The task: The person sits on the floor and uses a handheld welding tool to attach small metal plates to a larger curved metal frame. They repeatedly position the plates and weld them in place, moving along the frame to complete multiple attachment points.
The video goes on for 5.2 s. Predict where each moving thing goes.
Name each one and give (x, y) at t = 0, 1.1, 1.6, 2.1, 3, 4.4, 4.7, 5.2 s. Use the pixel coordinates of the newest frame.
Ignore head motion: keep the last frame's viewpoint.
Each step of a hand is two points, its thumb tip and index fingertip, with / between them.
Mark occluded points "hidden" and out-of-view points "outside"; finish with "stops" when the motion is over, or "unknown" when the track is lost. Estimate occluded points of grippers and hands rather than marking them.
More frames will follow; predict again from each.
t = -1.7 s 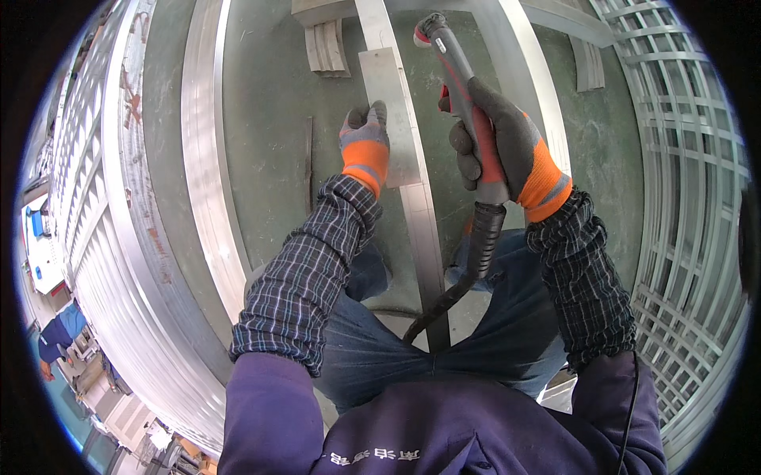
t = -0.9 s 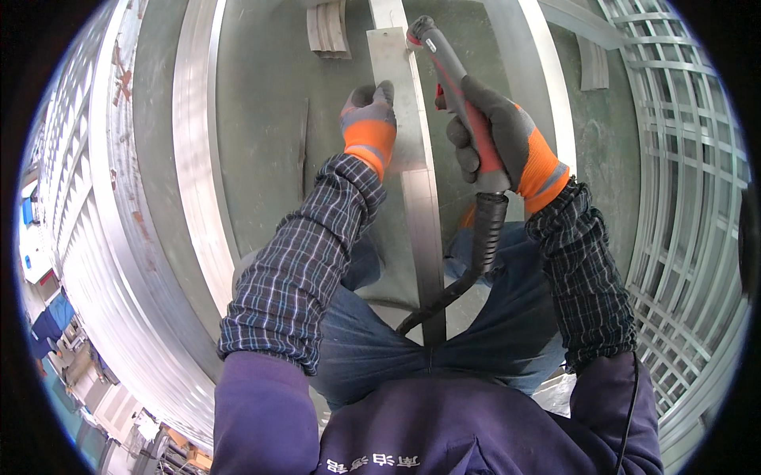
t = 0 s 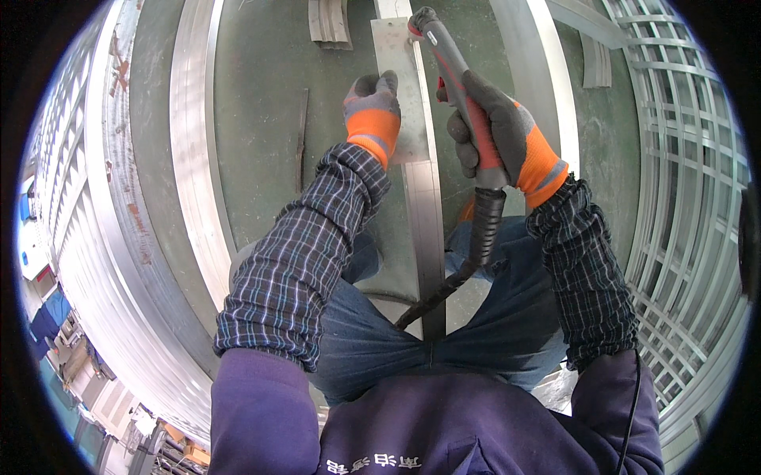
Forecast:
flat rectangular metal plate: (402, 88) (404, 86) (404, 86) (404, 85) (403, 84) (386, 84) (381, 86) (375, 77)
red and gray welding torch with black hose: (468, 107) (467, 118) (468, 132) (470, 144) (475, 164) (512, 132) (508, 121) (506, 107)
left hand: (390, 73)/(388, 79) (392, 72)/(391, 80) (392, 71)/(391, 77) (394, 71)/(391, 78) (392, 68)/(392, 79) (373, 68)/(373, 74) (368, 71)/(368, 75) (361, 62)/(363, 69)
right hand: (469, 79)/(445, 98) (470, 89)/(444, 110) (474, 107)/(449, 127) (476, 121)/(451, 142) (479, 145)/(455, 163) (527, 115)/(487, 130) (523, 100)/(481, 115) (518, 86)/(478, 103)

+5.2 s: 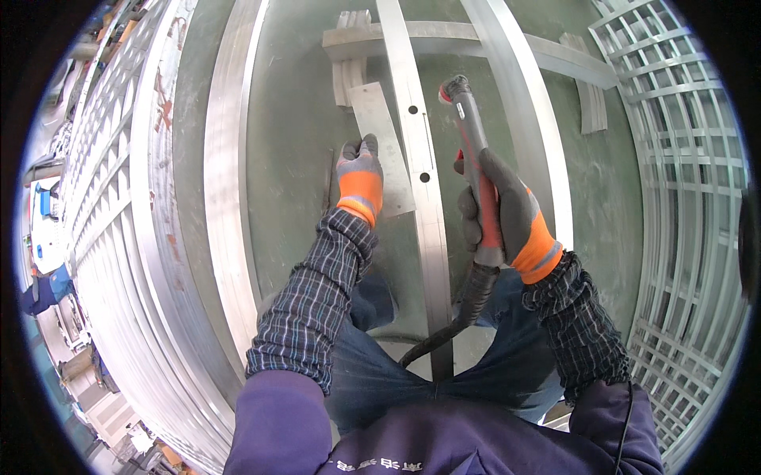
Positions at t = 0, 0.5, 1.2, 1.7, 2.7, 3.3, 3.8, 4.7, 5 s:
flat rectangular metal plate: (382, 147) (339, 118) (190, 295) (154, 354) (251, 28) (356, 146) (373, 114) (391, 96) (389, 81)
red and gray welding torch with black hose: (480, 172) (457, 157) (512, 204) (505, 183) (456, 251) (378, 240) (398, 191) (402, 236) (401, 241)
left hand: (370, 134)/(372, 140) (327, 108)/(336, 112) (178, 297)/(195, 295) (144, 356)/(157, 352) (249, 15)/(256, 23) (356, 145)/(373, 140) (362, 139)/(377, 124) (399, 87)/(398, 86) (397, 65)/(397, 64)
right hand: (486, 154)/(460, 170) (458, 145)/(441, 163) (504, 196)/(500, 207) (493, 166)/(505, 173) (466, 229)/(458, 239) (354, 260)/(358, 248) (369, 217)/(376, 217) (392, 235)/(402, 230) (396, 234)/(402, 231)

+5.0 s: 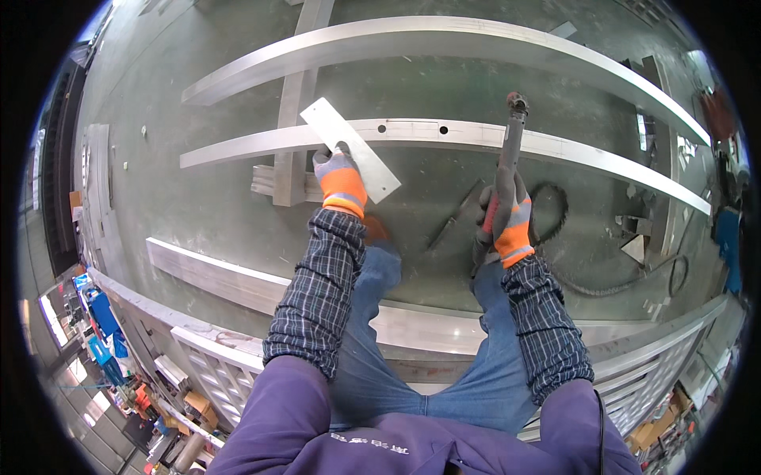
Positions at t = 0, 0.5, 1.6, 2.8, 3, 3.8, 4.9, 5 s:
flat rectangular metal plate: (351, 150) (320, 150) (321, 140) (421, 151) stops
red and gray welding torch with black hose: (507, 166) (514, 172) (446, 182) (476, 174) (469, 178) (475, 175) (470, 177) (469, 177)
left hand: (337, 140)/(334, 140) (300, 140)/(304, 142) (314, 135)/(319, 134) (417, 149)/(415, 148) (418, 149)/(416, 148) (423, 144)/(416, 142) stops
right hand: (504, 168)/(496, 164) (508, 167)/(504, 161) (443, 188)/(447, 183) (480, 169)/(461, 177) (477, 169)/(455, 178) (483, 159)/(456, 175) (473, 162)/(453, 177) (472, 163)/(453, 178)

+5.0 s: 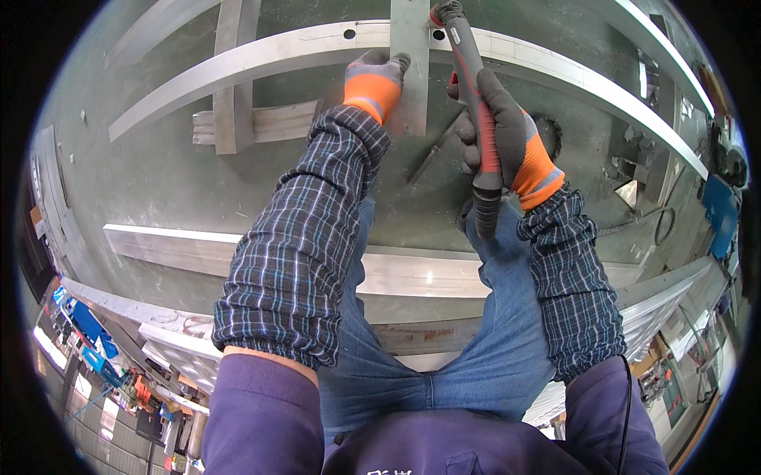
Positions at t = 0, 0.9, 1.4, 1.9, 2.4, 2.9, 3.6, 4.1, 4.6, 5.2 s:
flat rectangular metal plate: (410, 61) (411, 60) (413, 61) (410, 58) (363, 59) (375, 60) (378, 58) (377, 59) (382, 59) (376, 57)
red and gray welding torch with black hose: (478, 93) (478, 99) (479, 106) (477, 107) (465, 86) (458, 83) (459, 83) (456, 83) (460, 87) (451, 84)
left hand: (408, 54)/(397, 57) (398, 57)/(387, 61) (414, 57)/(388, 60) (404, 54)/(387, 60) (358, 55)/(349, 56) (366, 55)/(340, 63) (374, 51)/(358, 60) (370, 53)/(356, 62) (376, 51)/(364, 60) (368, 51)/(338, 66)
right hand: (486, 73)/(454, 94) (487, 79)/(454, 103) (486, 85)/(457, 111) (485, 85)/(453, 110) (478, 68)/(440, 88) (469, 60)/(432, 86) (470, 58)/(430, 88) (466, 61)/(426, 85) (468, 65)/(432, 90) (457, 61)/(426, 92)

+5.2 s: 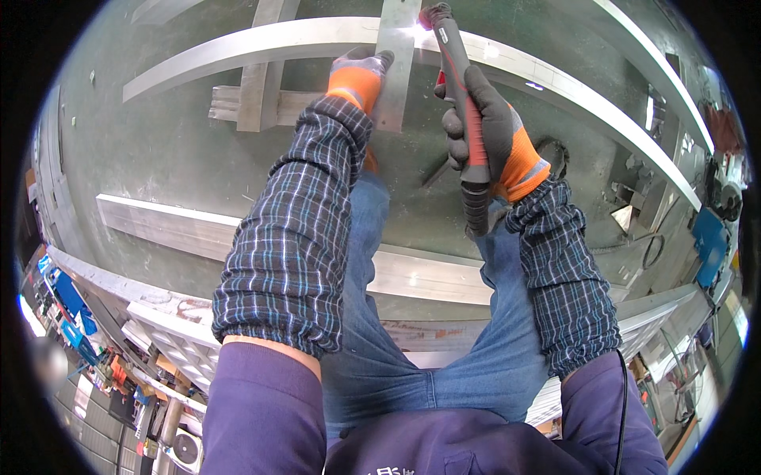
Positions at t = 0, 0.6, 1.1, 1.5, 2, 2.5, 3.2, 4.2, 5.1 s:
flat rectangular metal plate: (395, 59) (397, 60) (397, 59) (398, 58) (401, 59) (369, 59) (432, 131) (433, 95) (435, 85)
red and gray welding torch with black hose: (465, 90) (465, 95) (464, 99) (465, 102) (465, 105) (480, 95) (619, 99) (553, 48) (529, 39)
left hand: (388, 53)/(357, 63) (390, 49)/(373, 64) (392, 51)/(364, 60) (396, 50)/(377, 64) (400, 54)/(378, 60) (368, 72)/(362, 63) (430, 133)/(423, 133) (435, 105)/(425, 106) (435, 81)/(423, 84)
right hand: (474, 70)/(441, 95) (472, 73)/(443, 101) (470, 78)/(442, 105) (471, 81)/(443, 108) (472, 84)/(445, 112) (497, 87)/(458, 97) (637, 93)/(610, 120) (565, 41)/(561, 76) (541, 31)/(538, 65)

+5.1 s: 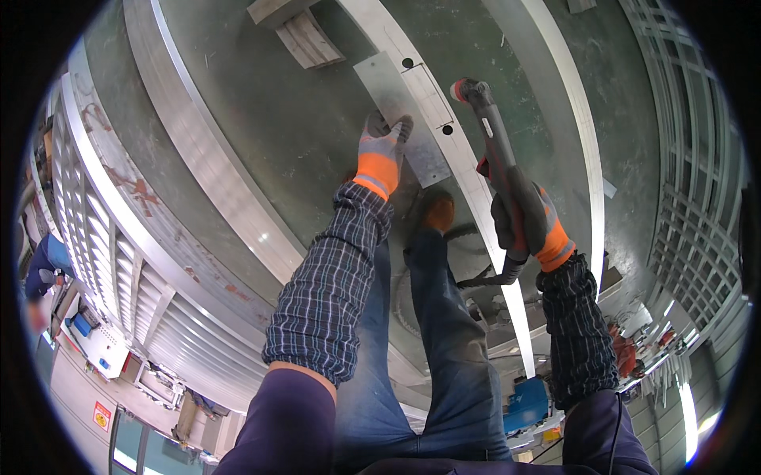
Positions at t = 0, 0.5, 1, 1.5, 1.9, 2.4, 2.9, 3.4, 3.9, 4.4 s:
red and gray welding torch with black hose: (502, 164) (499, 155) (492, 151) (472, 133) (466, 129) (463, 129) (459, 130) (457, 130) (461, 133) (468, 147)
right hand: (516, 170)/(487, 185) (513, 160)/(482, 173) (504, 155)/(475, 170) (485, 129)/(464, 156) (482, 121)/(459, 145) (475, 124)/(460, 154) (467, 128)/(453, 161) (463, 129)/(456, 158) (460, 137)/(449, 149) (469, 155)/(460, 168)

